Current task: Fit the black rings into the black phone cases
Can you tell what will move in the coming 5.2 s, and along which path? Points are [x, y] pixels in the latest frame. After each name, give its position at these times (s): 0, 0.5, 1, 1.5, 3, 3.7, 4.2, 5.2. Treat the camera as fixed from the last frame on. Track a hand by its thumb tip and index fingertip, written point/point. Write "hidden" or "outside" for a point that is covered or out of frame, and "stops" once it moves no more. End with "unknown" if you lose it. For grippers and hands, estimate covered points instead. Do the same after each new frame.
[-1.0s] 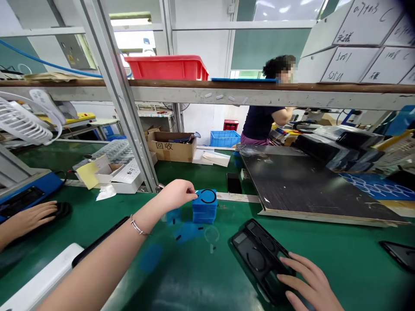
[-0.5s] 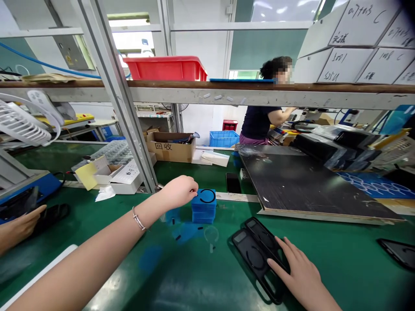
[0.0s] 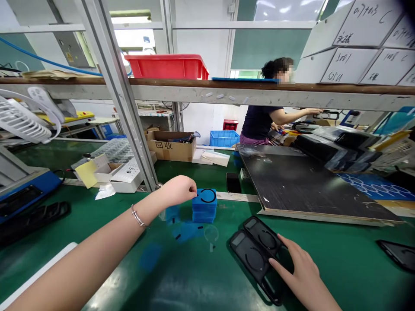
black phone case: [253, 260] [257, 264] [254, 266] [252, 266] [239, 265] stops
black phone case: [267, 239] [258, 241] stops
stack of blue ring sheets: [204, 206] [204, 206] [198, 206] [207, 205] [209, 204] [205, 204] [203, 199] [180, 182]
small metal block: [244, 175] [244, 175] [244, 175] [244, 175] [241, 173] [241, 172] [238, 174] [193, 214]
thin black ring: [207, 196] [207, 196] [198, 194] [211, 194] [214, 197] [211, 201] [213, 193] [188, 172]
left hand: [193, 194]/[194, 200] [193, 194]/[193, 200] [203, 177]/[205, 180] [211, 178]/[213, 178] [185, 223]/[183, 199] [203, 220]/[204, 194] [201, 215]/[202, 192] [189, 199]/[187, 183]
right hand: [272, 254]/[275, 236] [269, 281]/[264, 250] [265, 284]/[259, 251] [263, 284]/[257, 250] [237, 174]/[241, 171] [243, 173]/[247, 172] [239, 174]/[243, 172] [205, 226]/[199, 200]

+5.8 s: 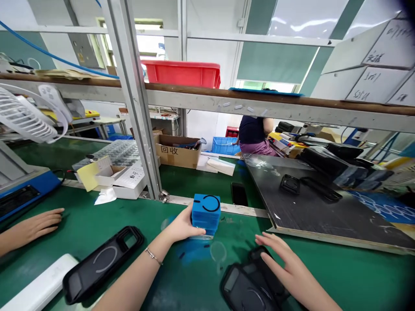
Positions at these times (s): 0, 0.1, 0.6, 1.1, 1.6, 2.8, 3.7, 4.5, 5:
black phone case: [245, 293] [245, 293] [249, 294] outside outside outside outside outside outside
stack of blue ring sheets: [206, 213] [205, 215] [210, 221] stops
thin black ring: [210, 203] [209, 203] [209, 203] [213, 207] outside outside outside outside outside
blue backing film: hidden hidden [208, 205] [215, 214] outside outside [175, 268] [169, 269] [169, 269]
left hand: [206, 233]/[205, 206] [203, 224]/[202, 199] [207, 198]/[201, 202] [211, 213]/[206, 224] [235, 300]/[228, 310] outside [190, 243]/[190, 250] outside outside
right hand: [263, 256]/[254, 242] [264, 291]/[255, 260] outside/[254, 279] outside/[235, 309] outside/[228, 300] outside outside outside outside

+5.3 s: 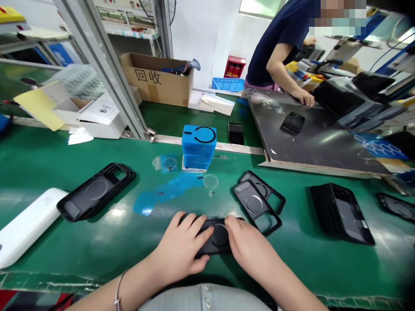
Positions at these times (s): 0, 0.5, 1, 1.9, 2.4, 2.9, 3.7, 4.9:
black phone case: [216, 236] [219, 235] [220, 235] [218, 253] stops
black phone case: [255, 206] [255, 206] [255, 206] [235, 223] [218, 233] stops
thin black ring: [204, 135] [204, 135] [204, 135] [204, 135] [203, 134] [213, 137] [229, 197] [232, 196]
blue backing film: [199, 135] [199, 135] [199, 135] [199, 135] [199, 135] [207, 139] [221, 202] [214, 203]
left hand: [209, 258]/[214, 230] [209, 258]/[214, 230] [208, 258]/[214, 238] [182, 137]/[180, 124] [193, 126]/[185, 135] [197, 127]/[196, 140] [226, 199]/[227, 193] [202, 199]/[206, 199]
right hand: [232, 227]/[226, 232] [234, 242]/[226, 234] [228, 254]/[217, 251] [250, 240]/[244, 205] [233, 250]/[217, 220] [243, 227]/[239, 206] [219, 219]/[223, 221] [260, 194]/[247, 201]

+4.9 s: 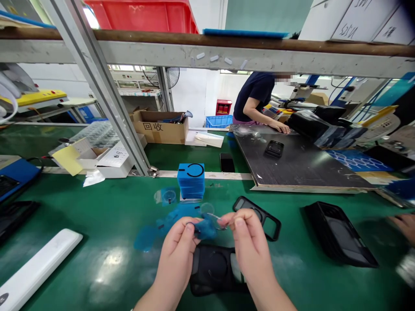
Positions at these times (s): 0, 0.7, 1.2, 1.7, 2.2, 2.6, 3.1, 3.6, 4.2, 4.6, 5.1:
thin black ring: [218, 220] [210, 232] [223, 254] [218, 264] [217, 264] [221, 262] [206, 264] [199, 267] [198, 263] [209, 211] [204, 197]
blue backing film: [205, 228] [173, 221] stops
clear round film: hidden hidden [222, 253] [218, 263] [216, 263] [220, 260] [206, 262] [199, 266] [197, 262] [208, 211] [202, 196]
left hand: [192, 223]/[198, 225] [213, 236]/[217, 230] [206, 244]/[203, 258] [202, 255]/[200, 265] [203, 256]/[201, 267] [202, 249]/[200, 263] [202, 243]/[202, 259] [201, 241]/[199, 255] [202, 239]/[195, 257] [187, 207]/[184, 219] [187, 196]/[183, 209]
right hand: [238, 216]/[230, 224] [211, 269]/[206, 265] [228, 241]/[228, 253] [227, 256]/[228, 263] [225, 256]/[226, 268] [233, 252]/[241, 260] [212, 261]/[214, 249] [208, 261]/[200, 250] [199, 277]/[201, 257] [218, 212]/[221, 221] [211, 193]/[218, 206]

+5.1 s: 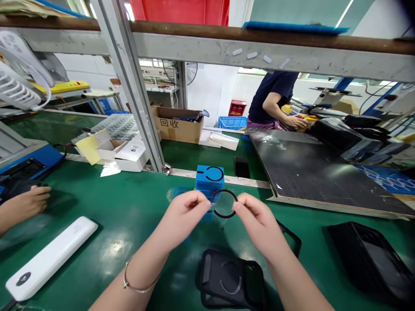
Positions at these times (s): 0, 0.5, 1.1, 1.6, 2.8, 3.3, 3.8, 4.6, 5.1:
thin black ring: [224, 204] [230, 225] [233, 223] [230, 236] [225, 226] [223, 230] [226, 236] [236, 237] [245, 247]
clear round film: [224, 204] [228, 222] [231, 221] [228, 234] [224, 224] [221, 229] [224, 233] [233, 236] [243, 239]
left hand: [209, 203]/[204, 216] [223, 260]/[233, 252] [215, 255]/[209, 217] [225, 240]/[228, 222] [218, 237]/[228, 224] [217, 230]/[224, 225] [229, 250]/[232, 238] [230, 243]/[227, 257] [243, 257]/[235, 262]
right hand: [234, 202]/[241, 217] [219, 245]/[216, 238] [235, 237]/[229, 240] [233, 246]/[227, 251] [219, 248]/[225, 235] [237, 237]/[230, 242] [238, 243]/[227, 241] [247, 240]/[238, 241] [261, 229]/[256, 223]

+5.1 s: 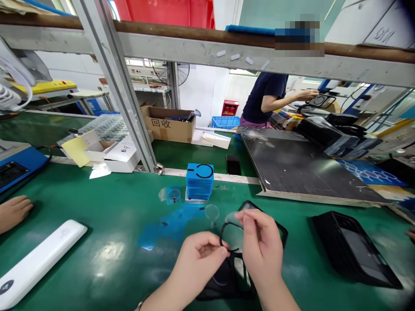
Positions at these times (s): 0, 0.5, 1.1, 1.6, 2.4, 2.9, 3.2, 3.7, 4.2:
thin black ring: [231, 238] [223, 246] [199, 238] [200, 251] [225, 260] [257, 253] [250, 248] [228, 272] [226, 272]
clear round film: [233, 232] [224, 240] [231, 210] [200, 213] stops
left hand: [230, 247]/[223, 252] [225, 230]/[224, 252] [191, 231]/[203, 238] [199, 241]/[197, 271] [221, 257]/[223, 266] [211, 297]/[219, 248] [219, 302]/[225, 253] [209, 307]/[212, 257] [211, 307]/[217, 270]
right hand: [246, 220]/[241, 214] [236, 248]/[229, 248] [234, 208]/[225, 209] [200, 251]/[197, 256] [230, 258]/[226, 254] [265, 254]/[263, 252] [261, 246]/[262, 234] [236, 264]/[251, 276] [237, 266]/[248, 281]

